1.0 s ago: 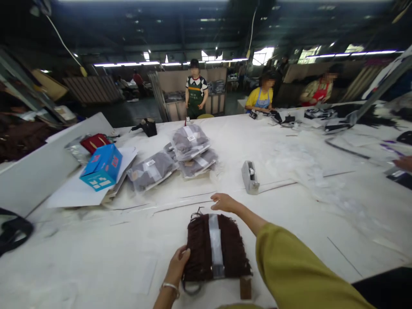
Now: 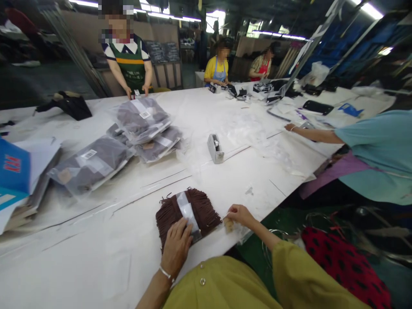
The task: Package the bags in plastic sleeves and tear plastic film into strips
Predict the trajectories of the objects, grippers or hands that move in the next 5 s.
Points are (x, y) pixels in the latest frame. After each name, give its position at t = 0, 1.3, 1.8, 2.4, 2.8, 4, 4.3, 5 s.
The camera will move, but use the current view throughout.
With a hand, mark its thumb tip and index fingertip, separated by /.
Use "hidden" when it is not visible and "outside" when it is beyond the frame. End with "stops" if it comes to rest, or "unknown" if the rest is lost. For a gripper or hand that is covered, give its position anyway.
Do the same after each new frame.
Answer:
brown fringed handbag: (187, 216) (184, 219) (187, 219) (187, 219) (185, 218) (189, 229) stops
clear plastic sleeve with barcode: hidden hidden hidden hidden hidden (174, 184) (175, 190) (169, 196)
left hand: (189, 235)/(193, 225) (220, 215)/(224, 209) (209, 234)/(213, 229) (205, 225)/(203, 227) (192, 211)/(194, 196) unknown
right hand: (231, 213)/(230, 214) (248, 183)/(247, 176) (229, 225)/(224, 217) (207, 224)/(205, 228) (209, 230)/(210, 229) (191, 180)/(190, 181) (200, 176)/(203, 170) (169, 225)/(163, 217)

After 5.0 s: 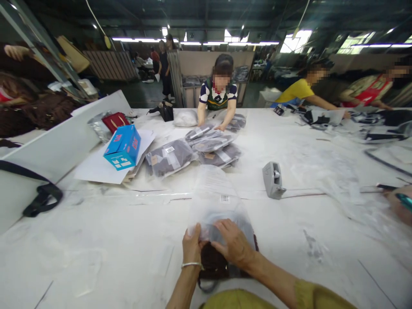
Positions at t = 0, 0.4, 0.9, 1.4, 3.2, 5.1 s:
clear plastic sleeve with barcode: (220, 210) (221, 208) (220, 204) (229, 220) (216, 211) (220, 246)
right hand: (215, 240)/(212, 228) (219, 232)/(220, 237) (215, 220)/(228, 222) (220, 212)/(221, 211) (245, 220)/(245, 222) (257, 273)/(262, 290)

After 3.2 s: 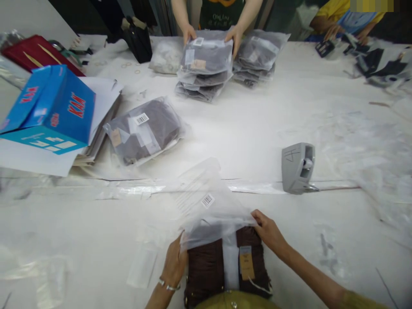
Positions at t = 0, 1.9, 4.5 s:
brown fringed handbag: (227, 264) (215, 260) (214, 171)
clear plastic sleeve with barcode: (212, 209) (215, 256) (217, 176)
left hand: (187, 238)/(191, 230) (182, 289)/(185, 289) (249, 208)/(234, 195)
right hand: (250, 224)/(249, 225) (259, 292)/(261, 306) (210, 206)/(205, 216)

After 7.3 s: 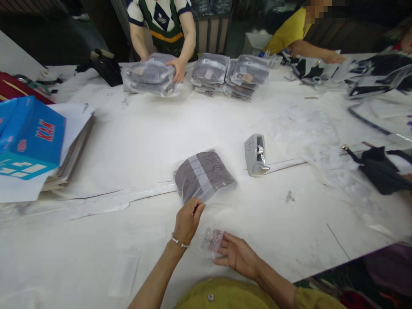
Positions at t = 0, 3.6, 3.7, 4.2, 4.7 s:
clear plastic sleeve with barcode: (203, 180) (201, 189) (200, 189) (201, 185) (202, 178)
left hand: (202, 203)/(202, 208) (180, 228)/(192, 219) (192, 226)/(200, 217) (172, 209)/(175, 212) (167, 189)/(170, 193)
right hand: (223, 232)/(213, 233) (237, 237)/(228, 233) (222, 237)/(216, 227) (232, 215)/(229, 217) (239, 183)/(236, 187)

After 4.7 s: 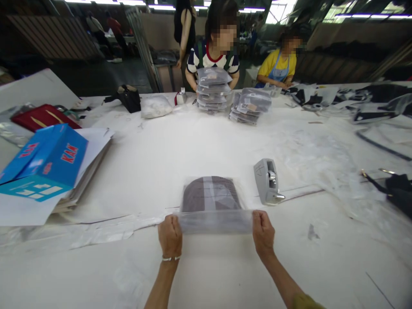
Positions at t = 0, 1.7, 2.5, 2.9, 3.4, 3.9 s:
left hand: (175, 218)/(178, 222) (206, 227)/(215, 214) stops
right hand: (253, 213)/(250, 217) (282, 204)/(280, 211) (213, 196)/(222, 196) (283, 183)/(282, 187) (284, 189)/(282, 193) (255, 210)/(255, 218)

